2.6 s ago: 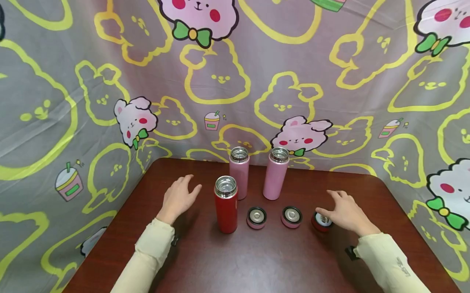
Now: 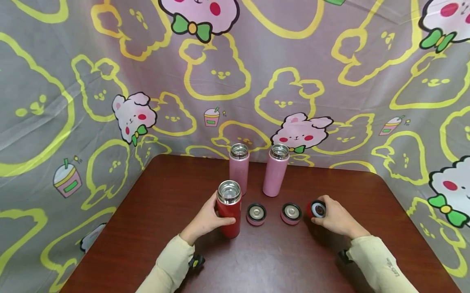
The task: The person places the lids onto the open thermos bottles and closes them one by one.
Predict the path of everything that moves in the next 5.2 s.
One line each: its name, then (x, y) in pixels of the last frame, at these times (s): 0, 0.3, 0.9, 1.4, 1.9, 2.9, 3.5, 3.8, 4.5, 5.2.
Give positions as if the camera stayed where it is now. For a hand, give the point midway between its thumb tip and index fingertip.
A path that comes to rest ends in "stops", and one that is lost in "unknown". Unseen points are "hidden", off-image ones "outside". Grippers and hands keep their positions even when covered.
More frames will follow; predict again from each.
red thermos bottle: (230, 212) (233, 216) (244, 223) (252, 226) (263, 228) (269, 227) stops
red thermos lid: (316, 209) (314, 207) (305, 201) (303, 199) (302, 197) (299, 189) (298, 189) (298, 190) (284, 197) (276, 203)
left hand: (232, 204) (235, 207) (247, 215) (257, 219) (267, 222) (274, 221) (274, 220) (272, 221) stops
right hand: (315, 211) (312, 208) (304, 203) (300, 201) (297, 196) (298, 190) (297, 187) (299, 186) (285, 193) (275, 199)

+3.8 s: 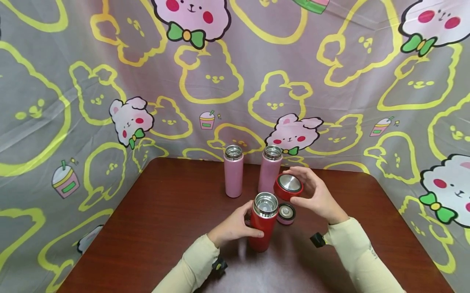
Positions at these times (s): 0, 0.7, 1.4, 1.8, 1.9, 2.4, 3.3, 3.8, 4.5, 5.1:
red thermos lid: (289, 187) (275, 194) (266, 199) stops
right hand: (289, 184) (276, 190) (266, 196) (267, 198) (267, 198) (266, 201) (266, 201) (267, 201) (269, 193) (267, 198)

